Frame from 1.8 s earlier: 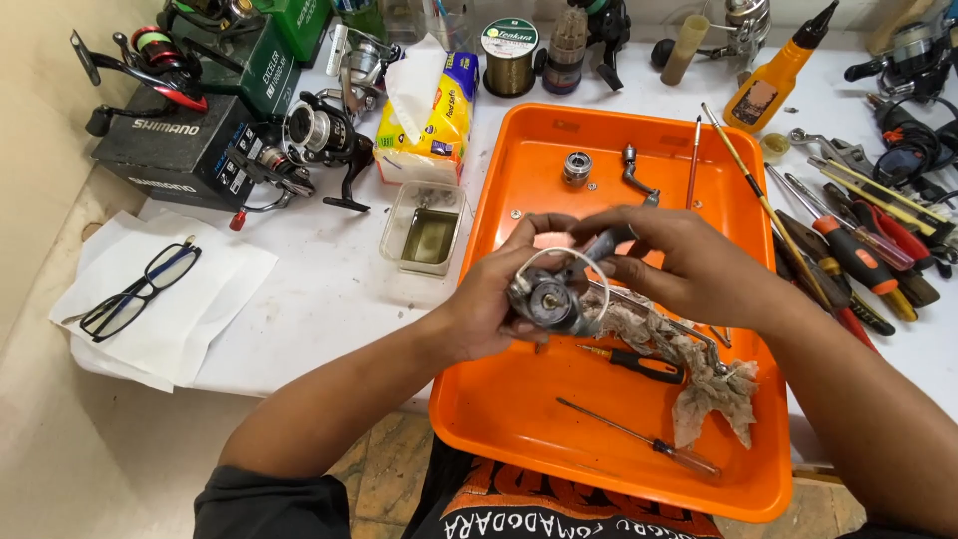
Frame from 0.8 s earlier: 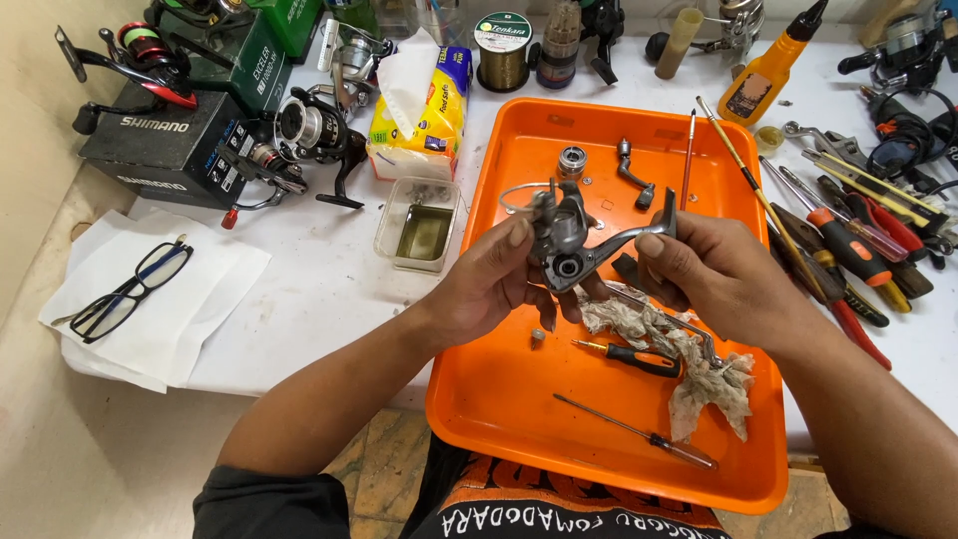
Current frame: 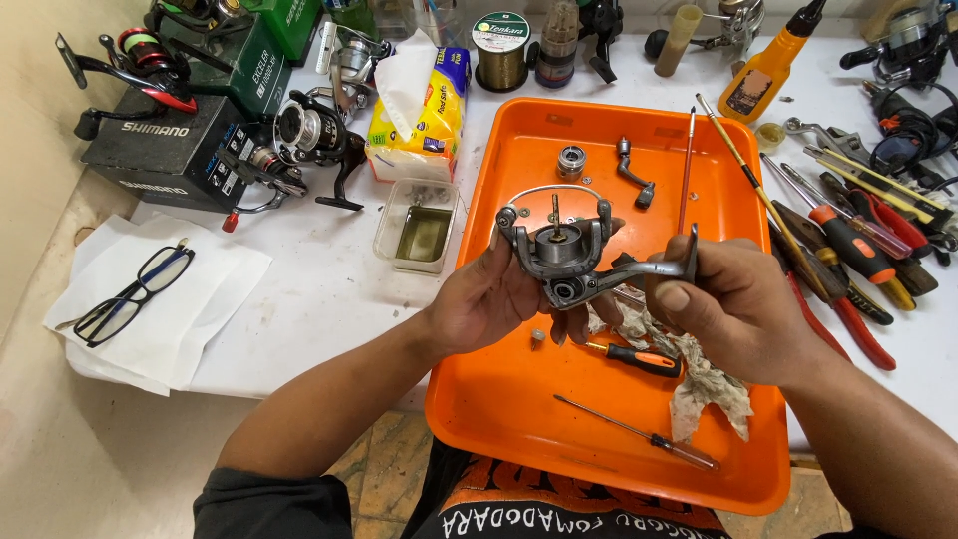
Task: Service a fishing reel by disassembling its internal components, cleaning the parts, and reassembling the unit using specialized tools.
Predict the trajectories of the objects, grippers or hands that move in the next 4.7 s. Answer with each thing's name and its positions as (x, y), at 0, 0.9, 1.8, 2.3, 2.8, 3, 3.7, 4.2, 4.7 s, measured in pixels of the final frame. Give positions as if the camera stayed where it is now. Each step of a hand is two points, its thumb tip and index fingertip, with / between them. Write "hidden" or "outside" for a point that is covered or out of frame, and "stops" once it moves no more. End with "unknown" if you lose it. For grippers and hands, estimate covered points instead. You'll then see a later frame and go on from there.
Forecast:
gray spinning reel body with wire bail: (569, 269) (551, 299) (563, 283) (564, 290) (559, 284) (557, 304) (553, 304) (559, 301) (539, 250)
left hand: (500, 233)/(607, 255) (498, 227)/(630, 265) (508, 243)/(610, 224) (554, 247)/(583, 261) (585, 320)/(582, 262) (595, 345)/(599, 295) (589, 328)/(597, 288) (590, 330)/(589, 292) (533, 246)/(570, 215)
right hand: (661, 290)/(665, 308) (635, 318)/(640, 337) (621, 241)/(584, 242) (632, 246)/(631, 301) (637, 239)/(631, 280) (630, 253)/(633, 291) (613, 261)/(622, 309) (616, 261)/(606, 313) (612, 263)/(622, 271)

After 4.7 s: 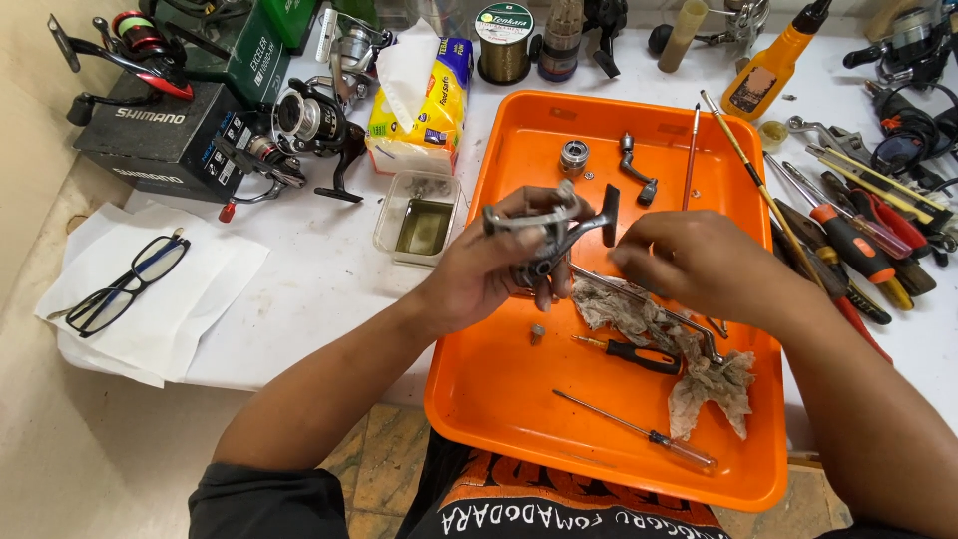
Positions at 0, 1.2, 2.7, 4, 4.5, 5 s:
gray spinning reel body with wire bail: (546, 243) (530, 225) (521, 256) (533, 266) (567, 295) (565, 299)
long chrome offset ring wrench: (647, 307) (661, 273) (624, 276) (642, 291) (665, 301) (664, 292)
left hand: (541, 238)/(578, 208) (556, 259)/(564, 192) (538, 267)/(543, 217) (550, 284)/(544, 224) (581, 330)/(584, 262) (579, 333)/(584, 269)
right hand: (617, 258)/(625, 266) (626, 266)/(628, 267) (583, 289)/(610, 280) (592, 301)/(623, 333) (632, 324)/(680, 345) (631, 323)/(674, 335)

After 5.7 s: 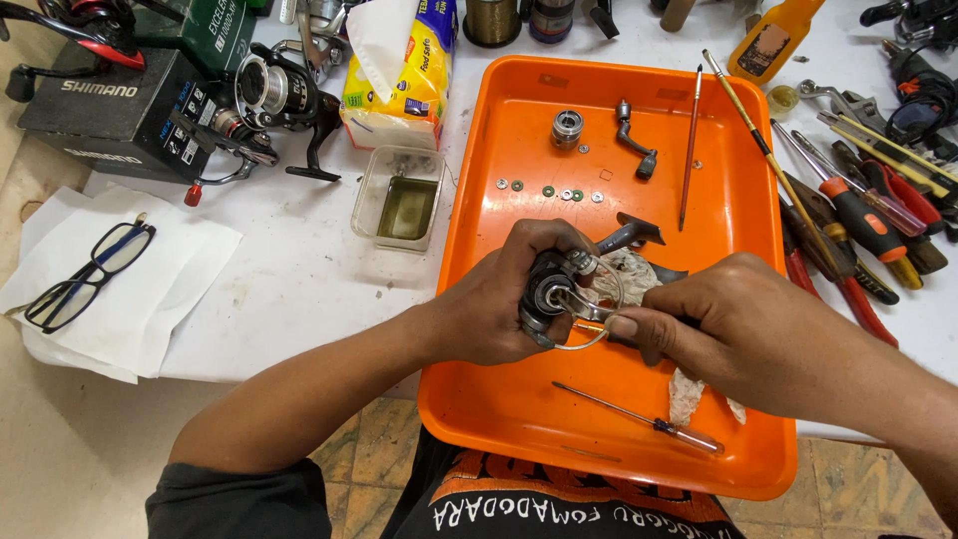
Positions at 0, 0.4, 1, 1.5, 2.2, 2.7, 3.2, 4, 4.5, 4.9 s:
gray spinning reel body with wire bail: (557, 286) (557, 276) (548, 275) (559, 281) (602, 285) (597, 290) (589, 306) (598, 281) (617, 249) (609, 227)
long chrome offset ring wrench: (674, 323) (677, 324) (674, 312) (672, 302) stops
left hand: (574, 313)/(579, 248) (574, 302)/(572, 233) (567, 325)/(578, 229) (588, 347)/(575, 236) (522, 285)/(577, 229) (568, 360)/(604, 243) (560, 237)/(562, 176) (564, 305)/(594, 243) (568, 274)/(578, 264) (570, 256)/(581, 240)
right hand: (618, 324)/(651, 361) (620, 322)/(660, 364) (616, 264)/(650, 287) (621, 261)/(617, 246) (677, 250)/(663, 264) (670, 252)/(658, 260) (659, 268)/(648, 278) (670, 241)/(656, 260) (689, 215)/(677, 250) (686, 202)/(667, 245)

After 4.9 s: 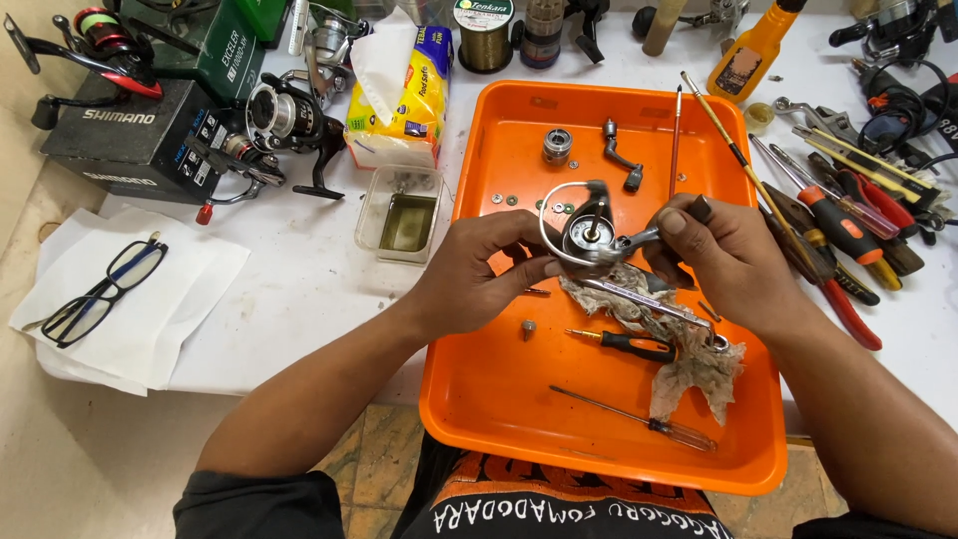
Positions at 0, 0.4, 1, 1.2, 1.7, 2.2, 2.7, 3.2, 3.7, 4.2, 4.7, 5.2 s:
gray spinning reel body with wire bail: (596, 240) (593, 232) (577, 241) (579, 240) (593, 224) (596, 248) (565, 266) (579, 248) (563, 261) (557, 271) stops
left hand: (560, 267)/(570, 251) (548, 253)/(553, 245) (550, 255)/(547, 203) (550, 250)/(550, 220) (563, 257)/(564, 233) (559, 274)/(558, 266) (564, 291)/(601, 240) (571, 279)/(585, 241) (578, 302)/(577, 231) (570, 310)/(566, 244) (575, 302)/(559, 241) (574, 297)/(555, 237)
right hand: (666, 215)/(652, 255) (663, 218)/(653, 249) (657, 239)/(640, 257) (658, 234)/(643, 260) (674, 214)/(647, 233) (673, 234)/(663, 263) (638, 250)/(629, 277) (659, 227)/(648, 256) (632, 265)/(633, 250) (615, 277)/(618, 255) (607, 290)/(613, 273) (574, 345)/(593, 315)

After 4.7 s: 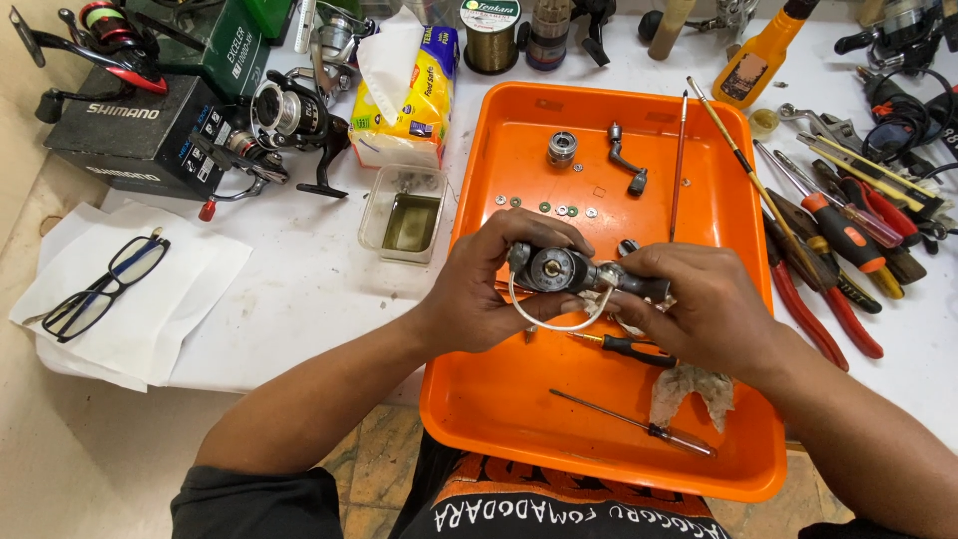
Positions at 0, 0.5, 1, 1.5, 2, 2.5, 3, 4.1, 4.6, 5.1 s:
left hand: (582, 305)/(567, 243) (581, 300)/(563, 240) (573, 313)/(561, 252) (574, 326)/(575, 270) (572, 308)/(567, 253) (570, 298)/(560, 243) (571, 295)/(556, 239) (572, 289)/(557, 235) (575, 288)/(560, 240) (570, 300)/(563, 249)
right hand: (612, 293)/(619, 277) (578, 348)/(598, 318) (613, 307)/(613, 272) (627, 255)/(609, 226) (615, 295)/(619, 262) (579, 357)/(600, 322) (573, 347)/(595, 330) (579, 363)/(594, 322) (553, 368)/(586, 344) (622, 267)/(617, 244)

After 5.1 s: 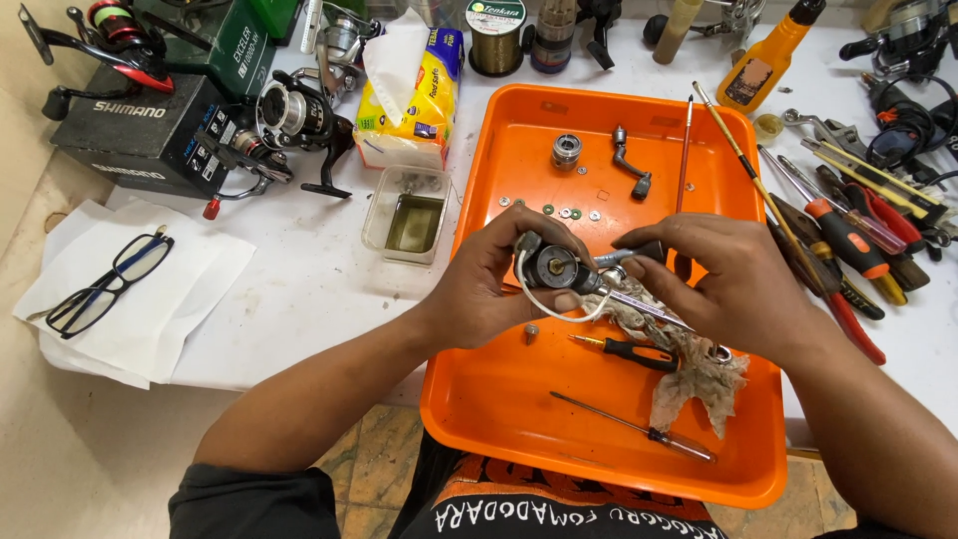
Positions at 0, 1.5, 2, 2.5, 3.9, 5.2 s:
gray spinning reel body with wire bail: (561, 269) (543, 264) (542, 271) (541, 273) (556, 335) (547, 311)
long chrome offset ring wrench: (648, 310) (643, 305) (640, 281) (722, 305) (720, 275) (708, 293)
left hand: (576, 302)/(569, 250) (564, 287)/(556, 241) (568, 296)/(567, 249) (562, 288)/(565, 253) (567, 369)/(590, 326) (567, 326)/(568, 292)
right hand: (627, 270)/(622, 246) (617, 294)/(625, 281) (629, 279)/(623, 264) (693, 305)/(672, 297) (653, 326)/(654, 315) (658, 318)/(671, 304)

